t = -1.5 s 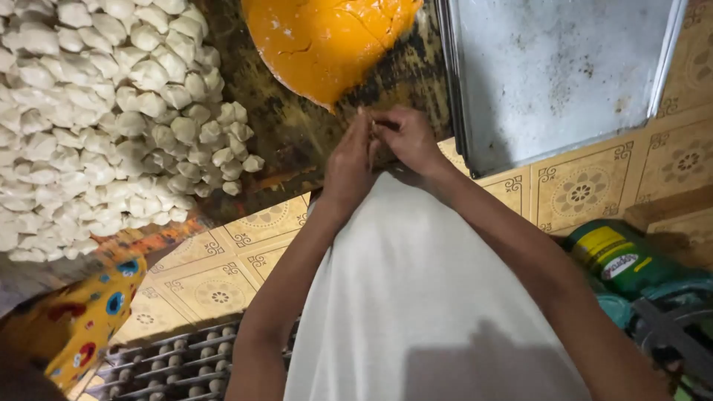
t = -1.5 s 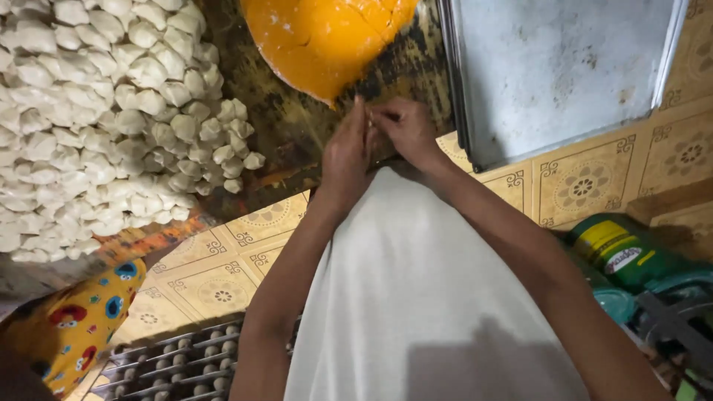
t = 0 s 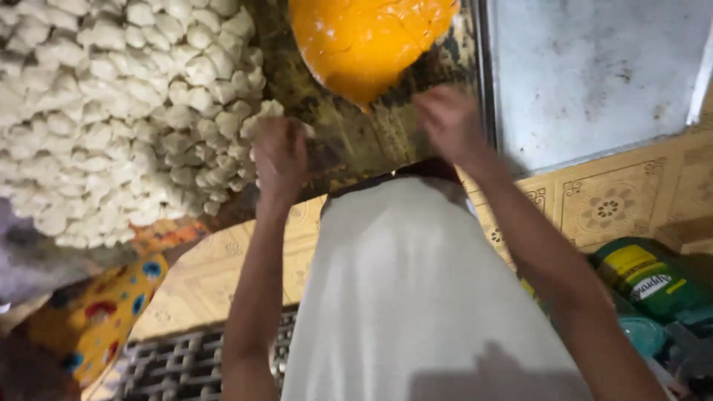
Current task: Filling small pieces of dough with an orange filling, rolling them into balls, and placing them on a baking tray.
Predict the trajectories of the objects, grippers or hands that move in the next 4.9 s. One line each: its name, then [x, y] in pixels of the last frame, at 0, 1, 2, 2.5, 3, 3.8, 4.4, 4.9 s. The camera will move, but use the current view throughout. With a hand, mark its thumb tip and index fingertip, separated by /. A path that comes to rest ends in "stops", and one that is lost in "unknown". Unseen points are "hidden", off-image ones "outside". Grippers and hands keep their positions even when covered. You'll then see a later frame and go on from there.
small white dough ball: hidden [383, 110] [393, 125] [397, 124] [401, 123] outside outside outside
left hand: [302, 136]/[296, 129] [387, 115]/[387, 110] [394, 132]/[397, 118] [423, 139]/[421, 99] [397, 120]/[388, 98] [443, 94]/[439, 81] [249, 61]/[246, 59] [231, 86]/[224, 83]
right hand: [421, 106]/[420, 97] [400, 139]/[388, 120] [400, 132]/[402, 128] [410, 119]/[411, 115] [417, 114]/[415, 97] outside [497, 78]/[504, 60] [392, 156]/[393, 142]

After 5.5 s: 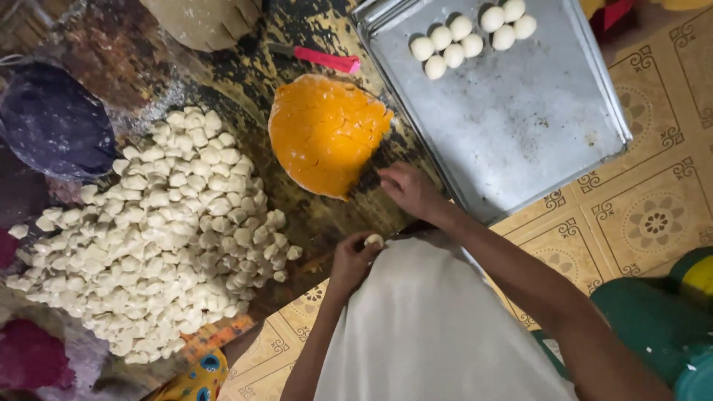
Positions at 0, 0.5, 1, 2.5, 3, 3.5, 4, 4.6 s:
small white dough ball: [373, 242] [325, 245] [332, 231] [340, 224] [362, 196] [375, 208] [392, 185] [416, 152]
left hand: [378, 244]/[372, 233] [335, 244]/[333, 234] [337, 232]/[337, 225] [348, 221]/[346, 207] [363, 197]/[360, 185] [374, 211]/[376, 205] [368, 209]/[360, 187] [403, 168]/[405, 158]
right hand: [382, 181]/[378, 170] [365, 167]/[366, 149] [367, 160]/[369, 143] [348, 223]/[342, 207] [370, 203]/[360, 193] [377, 203]/[376, 204] [370, 201]/[371, 196] [405, 162]/[403, 155]

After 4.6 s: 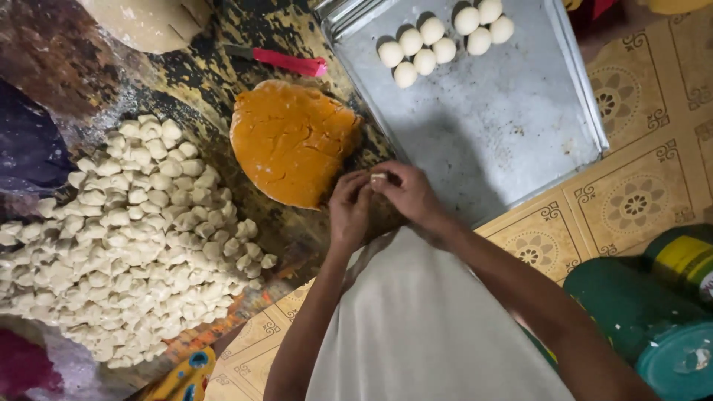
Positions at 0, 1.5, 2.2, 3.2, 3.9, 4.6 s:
small white dough ball: [379, 177] [462, 115] [529, 7] [502, 22] stops
small white dough ball: hidden hidden hidden [283, 244] [326, 250] [325, 235]
left hand: [370, 185]/[372, 176] [567, 261]/[600, 227] [331, 191]/[332, 179] [288, 243]/[277, 225] [333, 252]/[330, 243] [328, 235]/[327, 228]
right hand: [371, 180]/[370, 171] [464, 116]/[462, 102] [523, 39]/[530, 27] [347, 167]/[347, 145] [357, 147]/[352, 120] [346, 197]/[347, 193]

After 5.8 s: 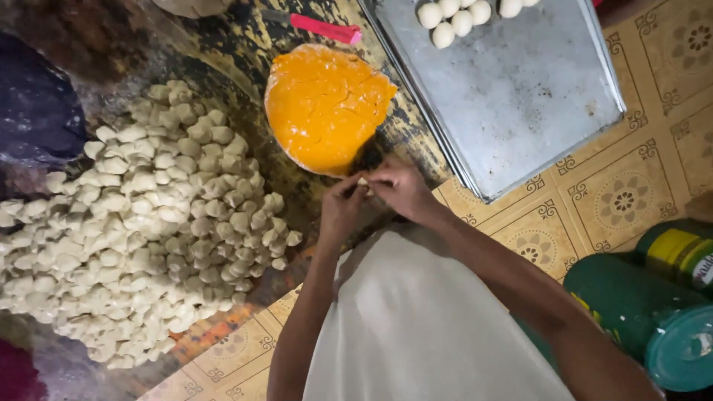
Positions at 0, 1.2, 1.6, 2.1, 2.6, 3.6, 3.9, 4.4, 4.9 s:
small white dough ball: [364, 185] hidden hidden [475, 97] outside outside outside stops
small white dough ball: hidden hidden hidden hidden hidden [280, 165] [361, 219] [371, 174] [362, 200]
left hand: [366, 190]/[363, 174] [388, 184]/[390, 174] [386, 178]/[377, 157] [452, 113]/[449, 100] [445, 136]/[439, 124] [262, 173]/[269, 170] [365, 220]/[359, 215] [376, 175]/[371, 169] [365, 203]/[364, 193]
right hand: [370, 187]/[363, 179] [390, 179]/[387, 176] [389, 170]/[386, 167] [467, 104]/[466, 91] outside [372, 127]/[372, 113] [381, 121]/[382, 123] [383, 180]/[376, 172] [367, 206]/[364, 196]

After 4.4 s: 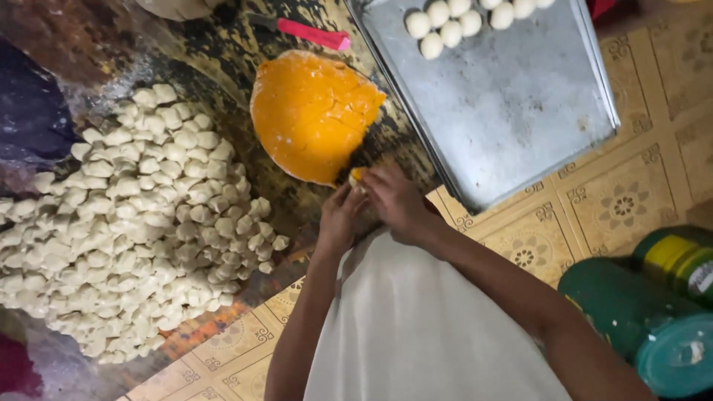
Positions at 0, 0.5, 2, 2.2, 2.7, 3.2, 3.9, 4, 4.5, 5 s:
small white dough ball: [358, 182] [348, 208] hidden [375, 189] [457, 95] [456, 102] stops
small white dough ball: hidden hidden hidden hidden hidden hidden [314, 216] [316, 213] [342, 195] [344, 197]
left hand: [361, 185]/[358, 177] [349, 213]/[349, 202] [359, 193]/[352, 173] [369, 185]/[364, 174] [390, 177]/[392, 163] [234, 196]/[229, 194] [317, 218]/[314, 215] [319, 211]/[316, 208] [344, 207]/[338, 190] [339, 201]/[337, 189]
right hand: [367, 191]/[361, 182] [352, 215]/[349, 205] [365, 187]/[366, 177] [377, 193]/[373, 174] [456, 99]/[458, 87] [354, 199]/[350, 192] [328, 205]/[333, 209] [329, 203]/[330, 206] [343, 201]/[338, 189] [345, 211]/[336, 198]

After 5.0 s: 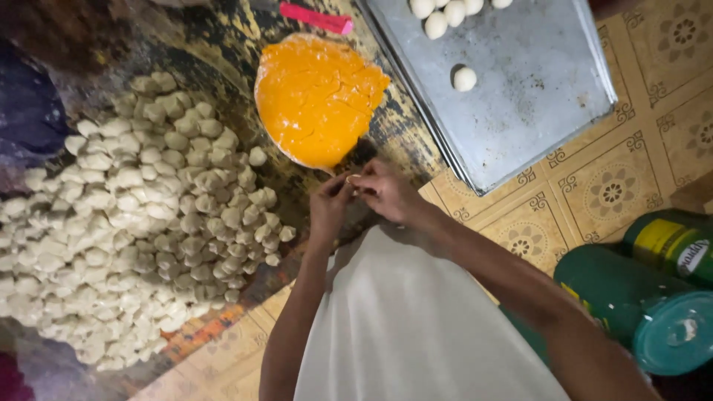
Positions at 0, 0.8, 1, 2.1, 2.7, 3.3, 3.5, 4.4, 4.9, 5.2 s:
small white dough ball: [354, 184] hidden hidden [473, 97] stops
small white dough ball: [257, 156] [257, 156] [257, 156] [257, 156] [323, 208] [340, 175] [353, 178] hidden hidden [366, 177]
left hand: [352, 185]/[349, 174] [394, 201]/[375, 163] [372, 188]/[361, 160] [291, 175]/[289, 161] [325, 212]/[322, 201] [344, 181]/[341, 177] [355, 184]/[347, 170] [367, 183]/[369, 173] [388, 198]/[364, 162] [360, 178]/[350, 156]
right hand: [360, 194]/[350, 181] [376, 179]/[371, 175] [370, 174]/[368, 170] [454, 119]/[464, 102] [332, 171]/[335, 166] [356, 191]/[345, 180] [364, 180]/[356, 156] [377, 173]/[374, 185] [368, 176]/[369, 172] [372, 173]/[372, 161]

